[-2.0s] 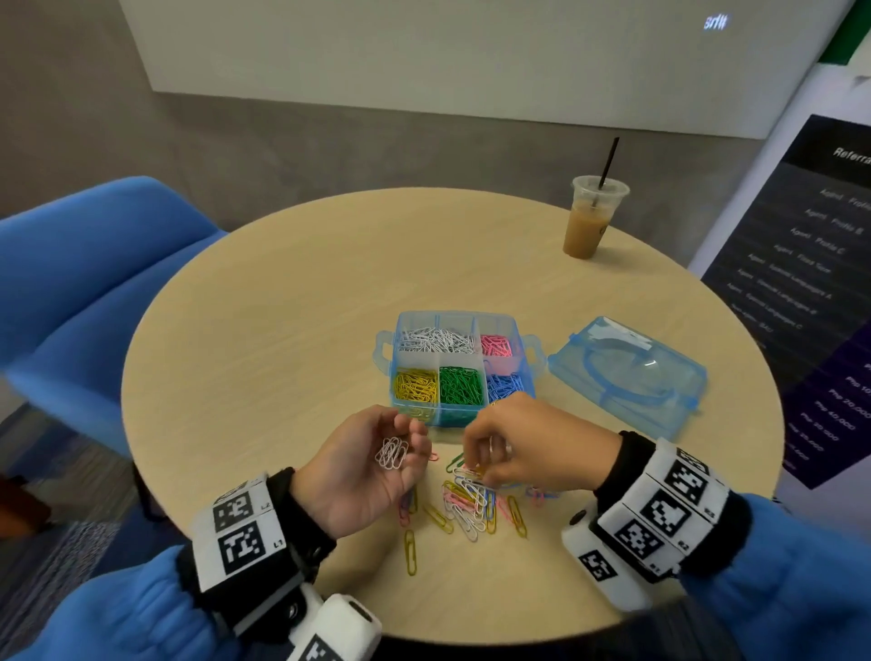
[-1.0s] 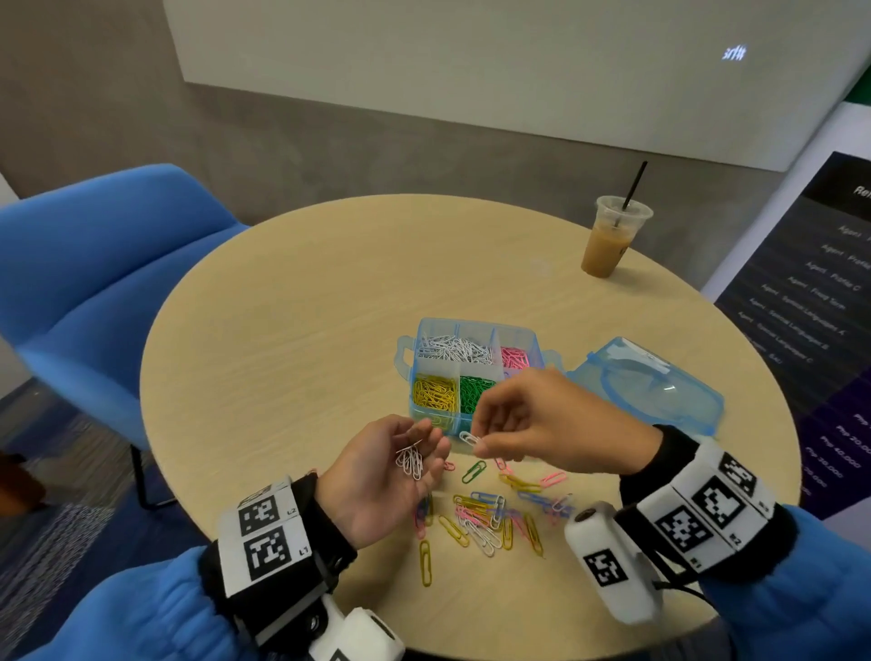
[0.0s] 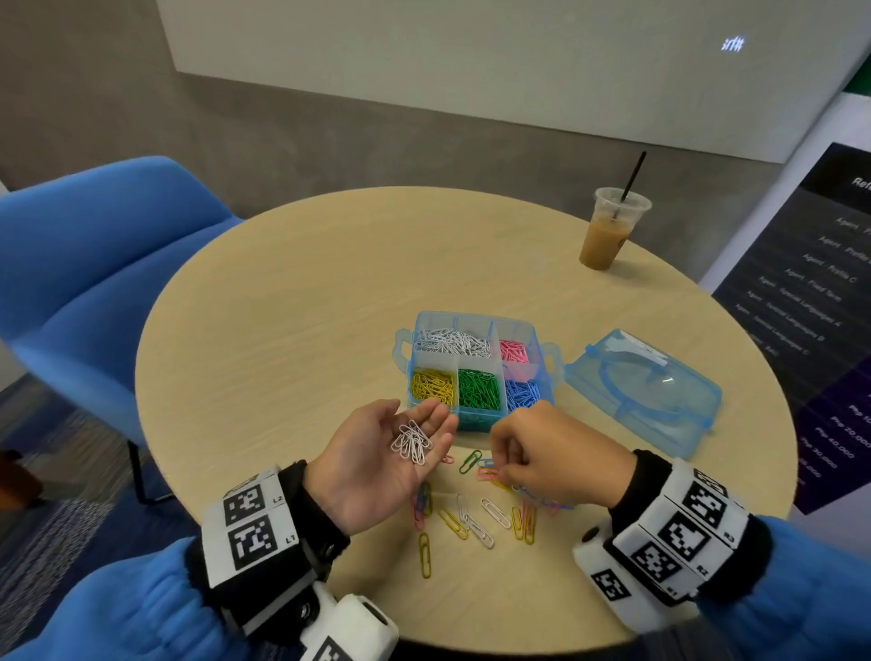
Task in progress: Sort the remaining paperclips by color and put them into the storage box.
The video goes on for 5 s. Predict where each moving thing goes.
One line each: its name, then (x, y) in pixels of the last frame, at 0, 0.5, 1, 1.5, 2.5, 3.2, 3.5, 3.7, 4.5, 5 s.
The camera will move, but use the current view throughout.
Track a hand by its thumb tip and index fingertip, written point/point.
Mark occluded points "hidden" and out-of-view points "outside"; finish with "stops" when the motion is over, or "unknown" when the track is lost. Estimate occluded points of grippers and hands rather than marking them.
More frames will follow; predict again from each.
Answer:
bunch of white paperclips: (410, 442) (404, 436) (403, 437) (411, 442) (458, 344) (472, 340) stops
left hand: (407, 401)/(446, 402) (402, 397)/(436, 395) (402, 399)/(435, 397) (407, 403)/(441, 399) (490, 338)/(505, 340) (541, 474)/(536, 465) (528, 473)/(525, 468) (518, 457)/(512, 454) (459, 324)/(452, 322) (344, 417)/(324, 405)
right hand: (499, 467)/(498, 472) (470, 533)/(483, 514) (482, 508)/(480, 514) (454, 414)/(473, 415) (519, 433)/(518, 427) (559, 485)/(562, 476) (563, 493)/(564, 495) (562, 459)/(571, 464) (485, 308)/(471, 321) (554, 428)/(572, 429)

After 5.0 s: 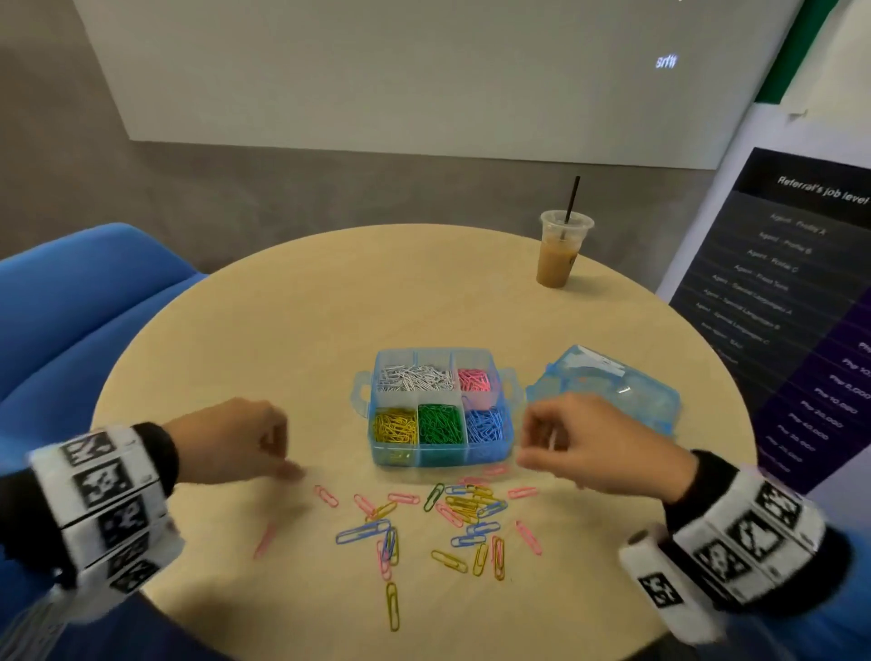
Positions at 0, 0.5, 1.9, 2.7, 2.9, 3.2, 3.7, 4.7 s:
left hand: (304, 470)/(284, 460) (291, 533)/(295, 533) (375, 504)/(378, 498) (492, 338)/(457, 344) (486, 353)/(459, 342) (409, 468)/(404, 460) (411, 495)/(397, 485) (389, 561)/(387, 557)
right hand: (511, 456)/(528, 455) (518, 533)/(528, 536) (500, 477)/(508, 481) (490, 349)/(499, 366) (506, 388)/(509, 396) (473, 468)/(468, 467) (487, 474)/(471, 483) (498, 489)/(506, 492)

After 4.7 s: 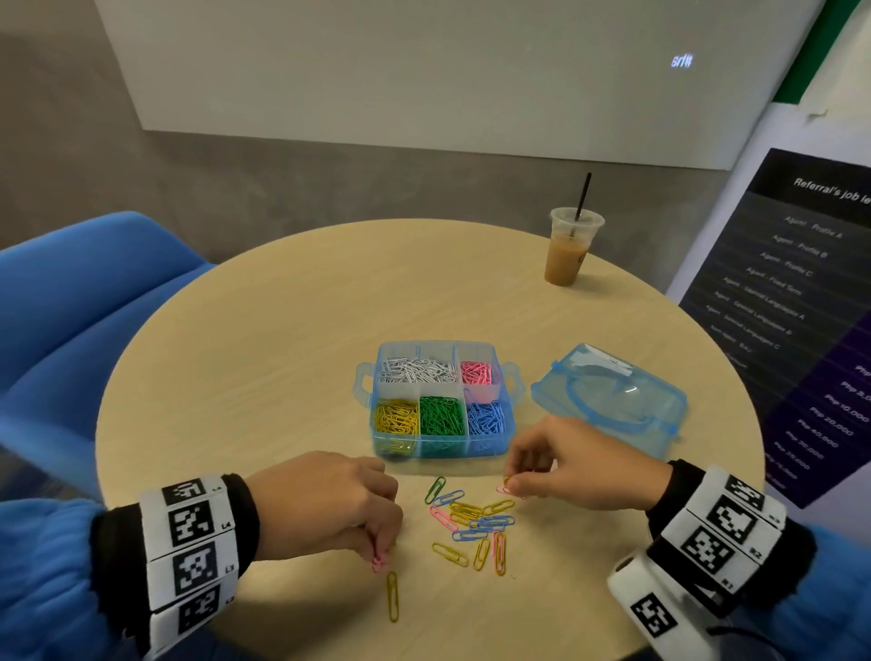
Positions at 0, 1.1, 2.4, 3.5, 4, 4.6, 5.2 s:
bunch of pink paperclips: (378, 560) (424, 571) (483, 421) hidden hidden hidden hidden
left hand: (390, 552)/(388, 548) (433, 586)/(423, 570) (493, 431)/(485, 436) (452, 511)/(456, 497) (449, 528)/(440, 507) (464, 497)/(457, 488) (486, 387)/(487, 383)
right hand: (501, 484)/(509, 488) (484, 492)/(489, 497) (518, 439)/(518, 446) (506, 552)/(503, 544) (507, 532)/(511, 521) (499, 359)/(498, 350) (484, 402)/(484, 399)

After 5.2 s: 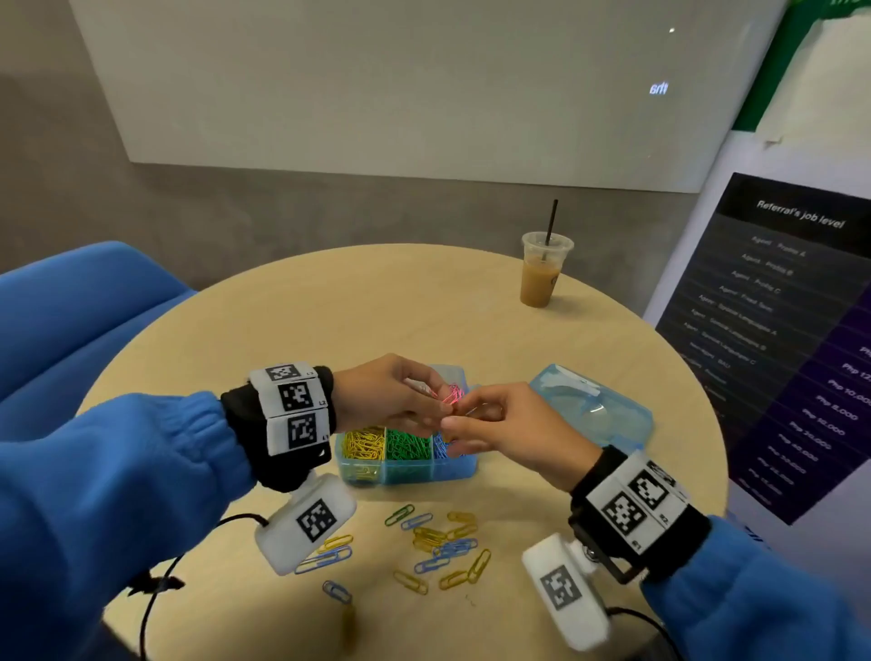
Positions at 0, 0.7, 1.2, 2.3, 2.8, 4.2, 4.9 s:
bunch of blue paperclips: (324, 560) (324, 560) (324, 560) (338, 584) hidden hidden hidden
left hand: (447, 410)/(450, 406) (400, 333)/(405, 356) (323, 560)/(328, 533) (351, 576)/(353, 562) (436, 426)/(423, 423) (453, 406)/(440, 410) (351, 654)/(364, 532)
right hand: (445, 425)/(446, 422) (389, 395)/(394, 388) (445, 429)/(438, 434) (442, 538)/(437, 550) (464, 434)/(460, 445) (424, 580)/(424, 572) (449, 462)/(456, 448)

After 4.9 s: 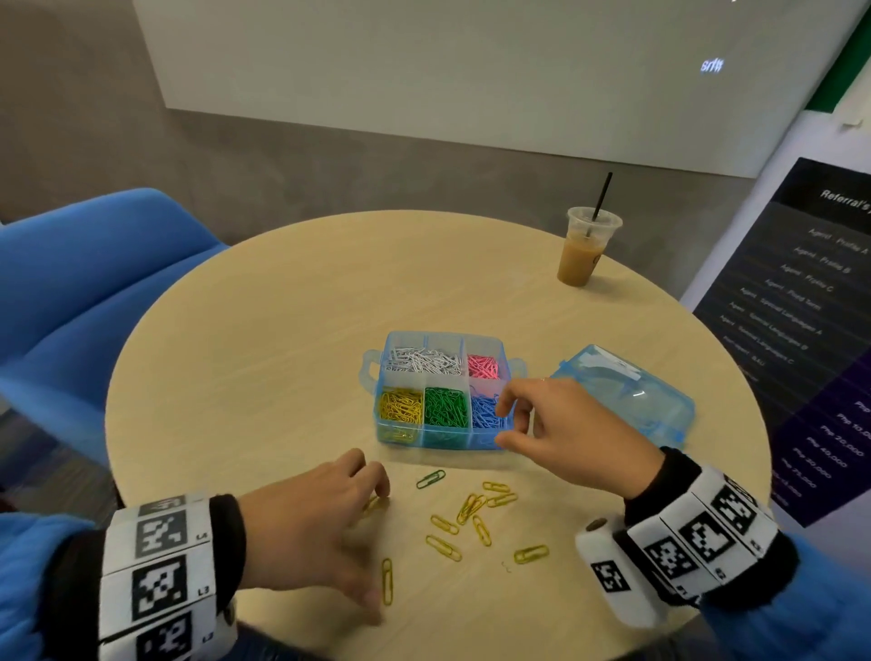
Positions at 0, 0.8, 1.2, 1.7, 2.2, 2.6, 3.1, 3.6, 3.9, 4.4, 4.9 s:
yellow paperclip: (386, 581) (386, 581) (386, 581) (386, 581) (386, 581) (386, 581) (386, 581) (386, 581) (386, 581) (407, 555) hidden
bunch of yellow paperclips: (471, 514) (474, 525) (486, 525) (492, 522) (492, 525) (486, 528) (480, 525) (452, 488) (432, 462) (395, 413) (395, 413)
left hand: (391, 607)/(401, 493) (464, 543)/(463, 501) (481, 541)/(490, 486) (476, 507)/(484, 502) (490, 525)/(501, 500) (486, 523)/(486, 512) (477, 525)/(483, 515) (442, 420)/(451, 417) (406, 368)/(408, 364) (416, 564)/(406, 532) (413, 546)/(407, 537)
right hand: (490, 433)/(497, 419) (493, 531)/(486, 505) (511, 560)/(506, 506) (502, 525)/(504, 522) (552, 506)/(571, 508) (446, 372)/(453, 365) (488, 406)/(485, 407) (488, 468)/(486, 470) (439, 566)/(420, 528) (452, 533)/(447, 529) (454, 487)/(455, 495)

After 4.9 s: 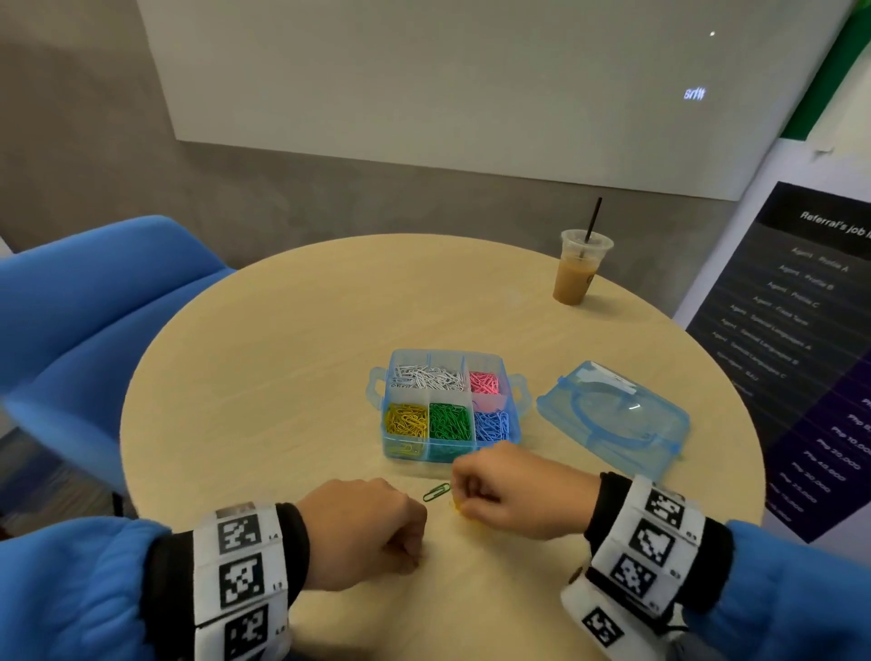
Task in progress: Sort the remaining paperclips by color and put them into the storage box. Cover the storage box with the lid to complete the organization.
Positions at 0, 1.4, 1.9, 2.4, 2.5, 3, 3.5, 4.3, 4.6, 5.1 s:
translucent blue box lid: (615, 418) (615, 418) (606, 418) (459, 369) (439, 387) (437, 394) (444, 393) (446, 378) (445, 379) (444, 372)
left hand: (421, 555)/(415, 548) (389, 445)/(403, 433) (392, 455)/(398, 446) (368, 355)/(368, 374) (371, 358)/(365, 375) (394, 403)/(384, 357) (412, 389)/(402, 356) (404, 463)/(440, 360) (405, 461)/(448, 358) (404, 450)/(453, 356)
right hand: (460, 498)/(461, 505) (520, 377)/(528, 362) (596, 457)/(617, 455) (465, 437)/(464, 410) (446, 445)/(441, 416) (473, 427)/(472, 372) (484, 372)/(484, 358) (487, 370)/(478, 356) (486, 360)/(480, 360) (485, 355)/(484, 364)

